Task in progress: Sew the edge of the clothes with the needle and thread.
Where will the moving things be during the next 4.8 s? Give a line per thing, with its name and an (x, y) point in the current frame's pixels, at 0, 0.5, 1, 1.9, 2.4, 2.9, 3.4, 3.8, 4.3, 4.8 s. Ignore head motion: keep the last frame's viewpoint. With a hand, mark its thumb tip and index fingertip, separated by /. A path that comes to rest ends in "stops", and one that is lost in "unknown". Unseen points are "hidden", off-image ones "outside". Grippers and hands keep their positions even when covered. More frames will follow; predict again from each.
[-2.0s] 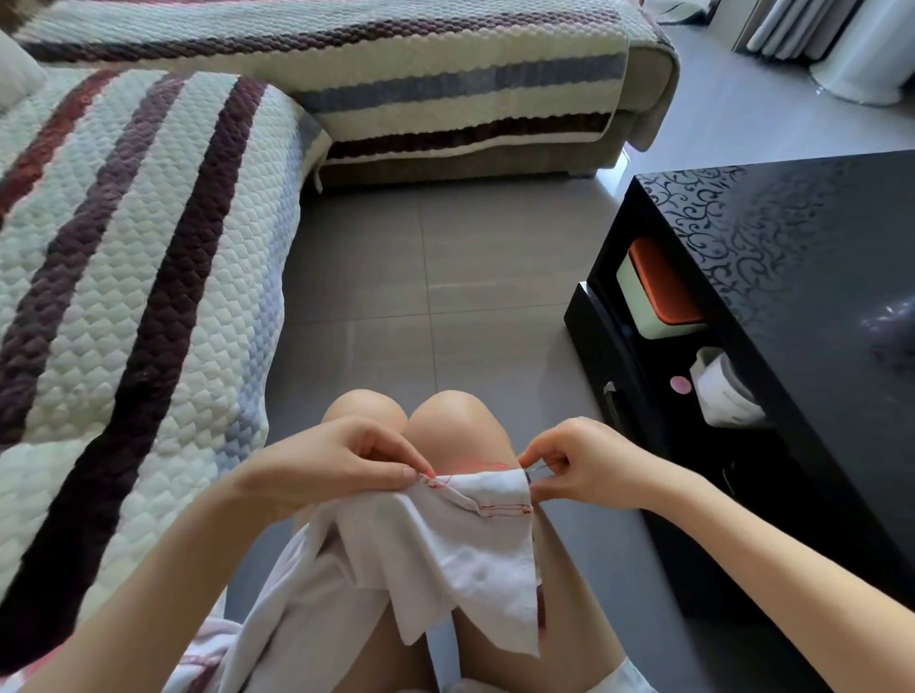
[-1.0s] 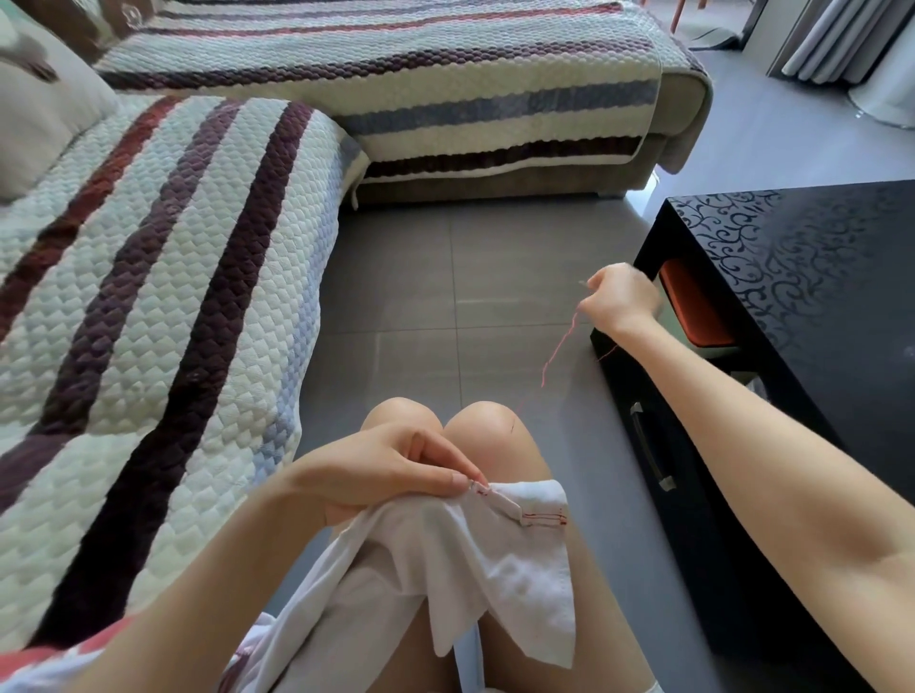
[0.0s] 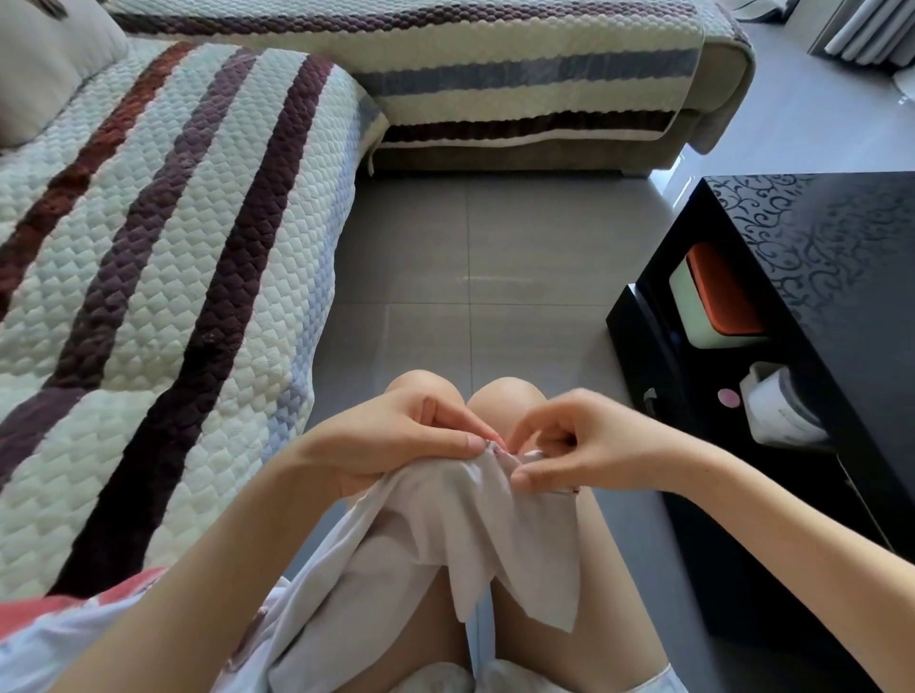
white garment with red trim: (443, 529) (483, 568) (497, 557) (512, 601) (498, 559) (514, 583) (520, 572) (523, 569) (525, 569) (527, 575)
sewing needle with red thread: (518, 460) hidden hidden hidden hidden hidden (580, 494) (575, 501) (572, 498) (580, 499)
left hand: (485, 445)/(502, 449) (549, 495)/(538, 509) (540, 452)/(538, 473) (573, 539)/(548, 556) (520, 453)/(520, 477) (545, 514)/(529, 531) (540, 480)/(544, 500) (553, 485)/(554, 496) (558, 485)/(558, 496) (570, 488)/(568, 498)
right hand: (503, 480)/(506, 465) (596, 497)/(627, 521) (576, 483)/(588, 463) (743, 589)/(748, 586) (582, 435)/(595, 425) (583, 524)/(630, 537) (596, 493)/(586, 509) (580, 506)/(585, 516) stops

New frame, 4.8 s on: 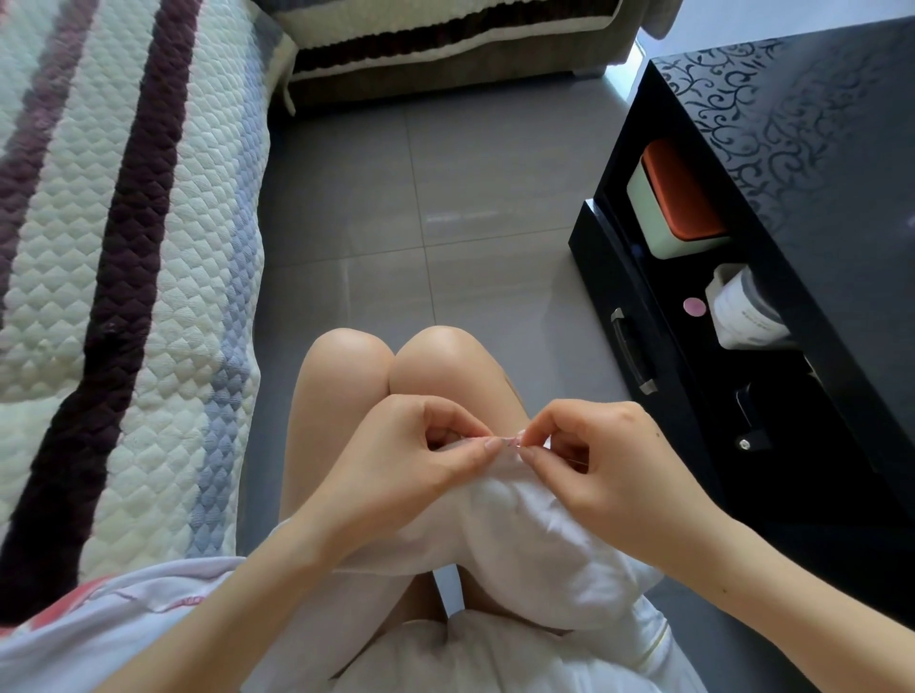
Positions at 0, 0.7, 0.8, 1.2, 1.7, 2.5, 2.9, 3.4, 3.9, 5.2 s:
white garment with red trim: (465, 536) (462, 545) (462, 544) (463, 545) (460, 546) (461, 556) (458, 555) (449, 544) (444, 553) (432, 537)
sewing needle with red thread: (518, 446) (518, 449) (518, 448) (509, 444) (490, 438) (526, 309) (622, 148) (494, 429) (486, 304) (510, 421)
left hand: (504, 436)/(504, 447) (501, 441)/(508, 458) (498, 440)/(512, 457) (514, 433)/(516, 459) (506, 438)/(517, 451) (529, 459)/(517, 483) (493, 474)/(511, 476) (486, 452)/(501, 457) (476, 466)/(498, 467) (475, 447)/(486, 456)
right hand: (521, 448)/(525, 461) (517, 449)/(509, 456) (518, 450)/(507, 453) (505, 451)/(515, 454) (511, 430)/(516, 432) (514, 290)/(517, 314) (620, 145)/(613, 154) (485, 433)/(484, 444) (488, 317)/(493, 329) (487, 433)/(486, 419)

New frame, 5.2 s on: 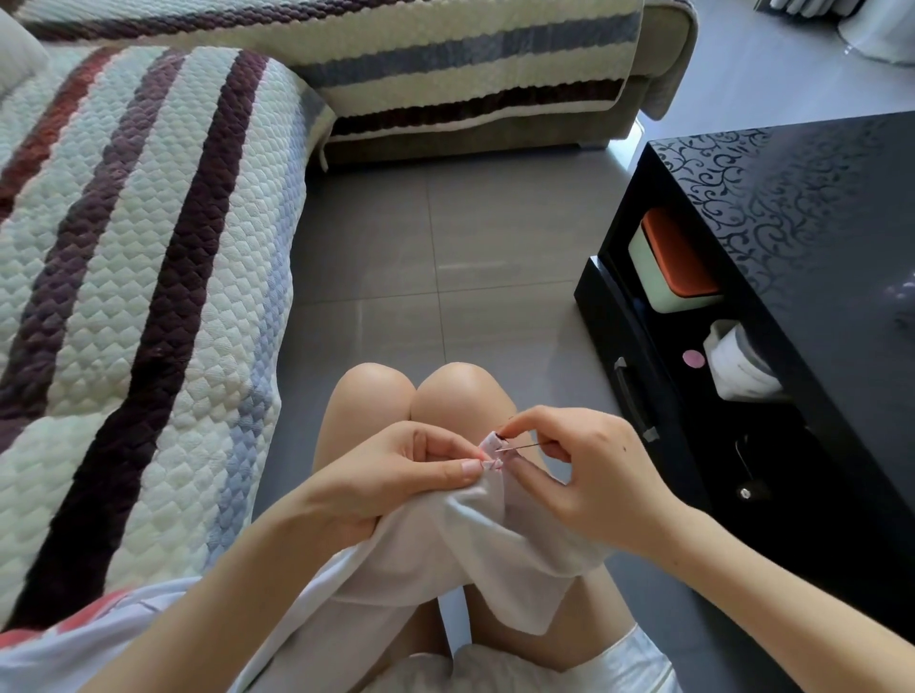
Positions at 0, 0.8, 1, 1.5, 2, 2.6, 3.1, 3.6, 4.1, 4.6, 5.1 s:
white garment with red trim: (450, 550) (471, 563) (470, 565) (464, 568) (459, 566) (455, 567) (457, 569) (448, 564) (455, 562) (460, 553) (460, 553)
sewing needle with red thread: (523, 447) (588, 507) (583, 507) (576, 411) (513, 456) (523, 270) (530, 262) (480, 403) (530, 476) (506, 458) (510, 474)
left hand: (492, 468)/(502, 476) (506, 481)/(519, 490) (509, 481)/(525, 489) (504, 481)/(519, 490) (490, 472)/(513, 476) (499, 484)/(494, 484) (502, 500)/(503, 501) (483, 484)/(486, 487) (486, 478)/(481, 493) (483, 464)/(487, 476) (484, 466)/(491, 476)
right hand: (502, 457)/(501, 445) (549, 524)/(569, 505) (583, 475)/(604, 507) (570, 421)/(534, 414) (499, 467)/(508, 480) (512, 260)/(516, 273) (553, 241)/(557, 245) (464, 412)/(477, 421) (523, 491)/(543, 497) (531, 469)/(535, 483) (532, 480)/(544, 504)

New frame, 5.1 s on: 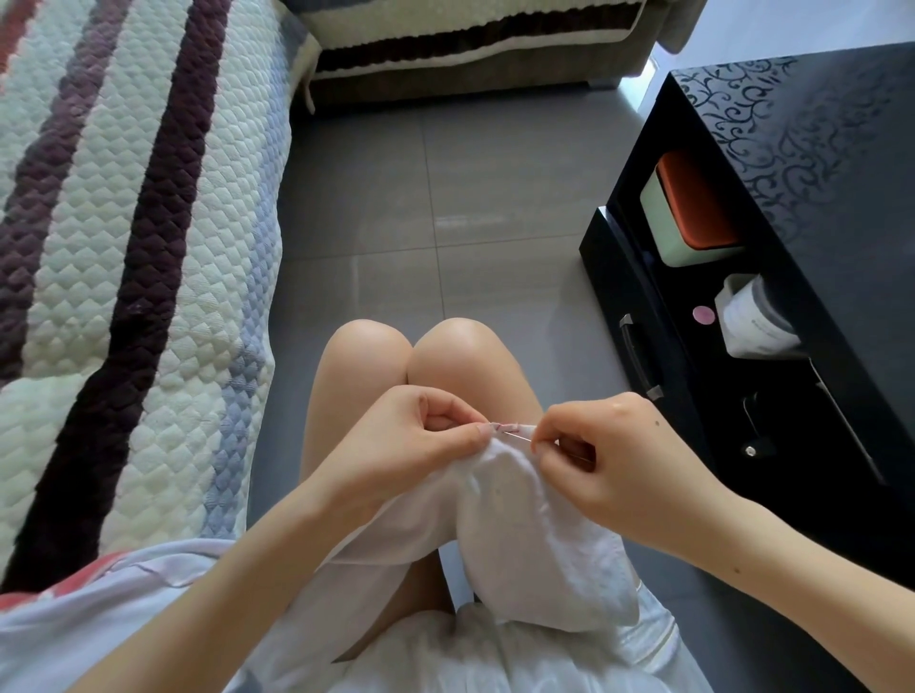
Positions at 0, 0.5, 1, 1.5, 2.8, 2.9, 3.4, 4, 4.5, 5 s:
white garment with red trim: (465, 517) (464, 518) (466, 522) (464, 526) (467, 532) (465, 529) (459, 536) (466, 539) (467, 534) (467, 530)
sewing needle with red thread: (518, 436) (514, 436) (508, 440) (520, 445) (502, 433) (494, 436) (483, 433) (507, 302) (574, 130) (505, 401)
left hand: (489, 428)/(497, 439) (491, 432)/(494, 443) (493, 439)/(495, 449) (501, 445)/(500, 456) (509, 438)/(514, 450) (508, 442)/(511, 451) (522, 445)/(515, 465) (514, 450)/(527, 455) (506, 456)/(523, 458) (510, 449)/(519, 449)
right hand: (542, 442)/(554, 467) (538, 446)/(557, 464) (522, 443)/(540, 468) (519, 450)/(521, 462) (508, 436)/(517, 450) (512, 431)/(523, 435) (499, 410)/(492, 429) (494, 303)/(507, 318) (569, 123)/(569, 132) (492, 417)/(513, 415)

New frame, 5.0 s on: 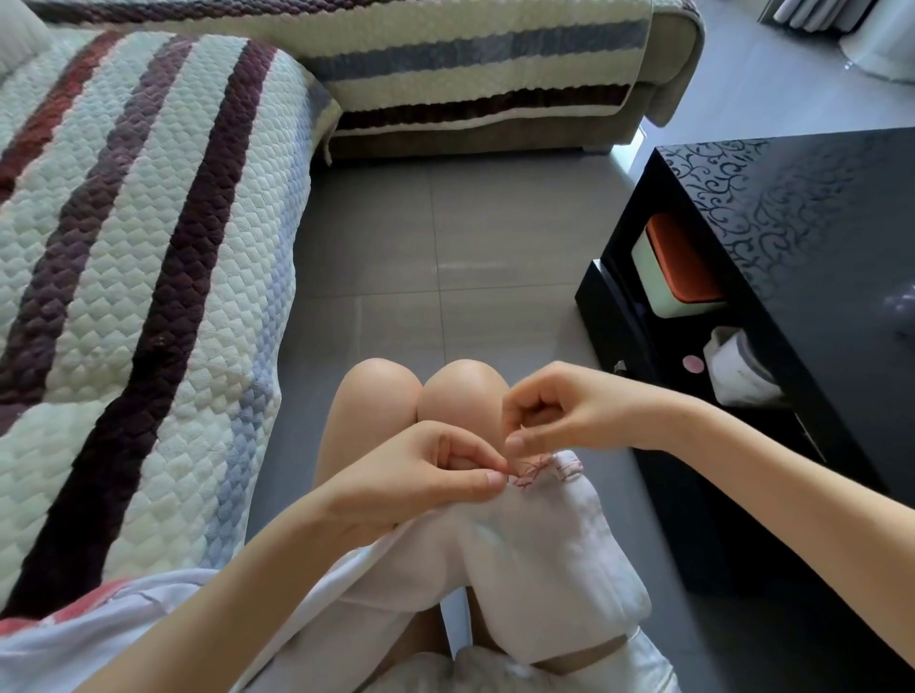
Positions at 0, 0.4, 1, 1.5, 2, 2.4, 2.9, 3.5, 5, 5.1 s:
white garment with red trim: (472, 560) (468, 567) (469, 568) (468, 567) (468, 569) (464, 567) (477, 579) (478, 571) (476, 556) (476, 556)
sewing needle with red thread: (509, 439) (534, 269) (504, 448) (495, 342) (498, 330) (529, 484) (577, 482) (565, 471) (536, 463) (536, 463)
left hand: (513, 483)/(522, 483) (513, 496)/(525, 495) (509, 483)/(525, 487) (508, 494)/(524, 494) (509, 495)/(526, 499) (503, 480)/(512, 483) (493, 513)/(482, 513) (531, 462)/(524, 504) (506, 448)/(520, 462) (506, 448)/(520, 462)
right hand: (497, 453)/(516, 452) (538, 269)/(538, 276) (492, 465)/(516, 470) (486, 341)/(512, 354) (494, 321)/(512, 328) (515, 495)/(529, 506) (565, 500)/(604, 511) (548, 483)/(602, 485) (552, 470)/(556, 491) (551, 469)/(556, 490)

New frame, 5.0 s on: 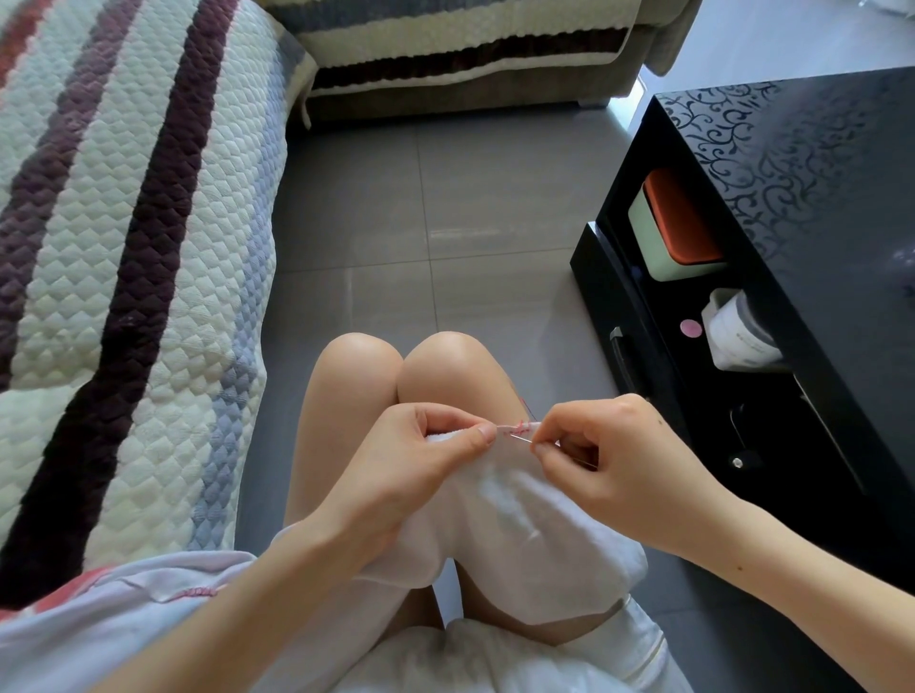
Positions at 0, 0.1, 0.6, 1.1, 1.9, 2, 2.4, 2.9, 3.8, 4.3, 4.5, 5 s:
white garment with red trim: (460, 536) (461, 536) (461, 534) (460, 535) (458, 536) (458, 536) (454, 540) (453, 543) (442, 535) (435, 526) (435, 528) (435, 536)
sewing needle with red thread: (522, 439) (522, 438) (518, 437) (518, 441) (523, 442) (521, 440) (526, 440) (482, 428) (515, 260) (482, 322) (488, 422) (557, 236)
left hand: (491, 424)/(506, 438) (491, 424)/(506, 438) (495, 425)/(506, 437) (501, 428)/(514, 441) (503, 429)/(525, 447) (504, 425)/(527, 443) (504, 426)/(517, 448) (517, 418)/(524, 444) (496, 431)/(507, 443) (497, 443)/(502, 453) (498, 439)/(503, 453) (492, 451)/(499, 459)
right hand: (538, 446)/(543, 468) (538, 444)/(543, 466) (539, 444)/(541, 467) (521, 436)/(522, 462) (524, 448)/(519, 450) (522, 448)/(517, 453) (540, 450)/(550, 455) (492, 414)/(497, 413) (505, 272)/(521, 277) (478, 322)/(480, 331) (475, 435)/(488, 449) (565, 249)/(572, 255)

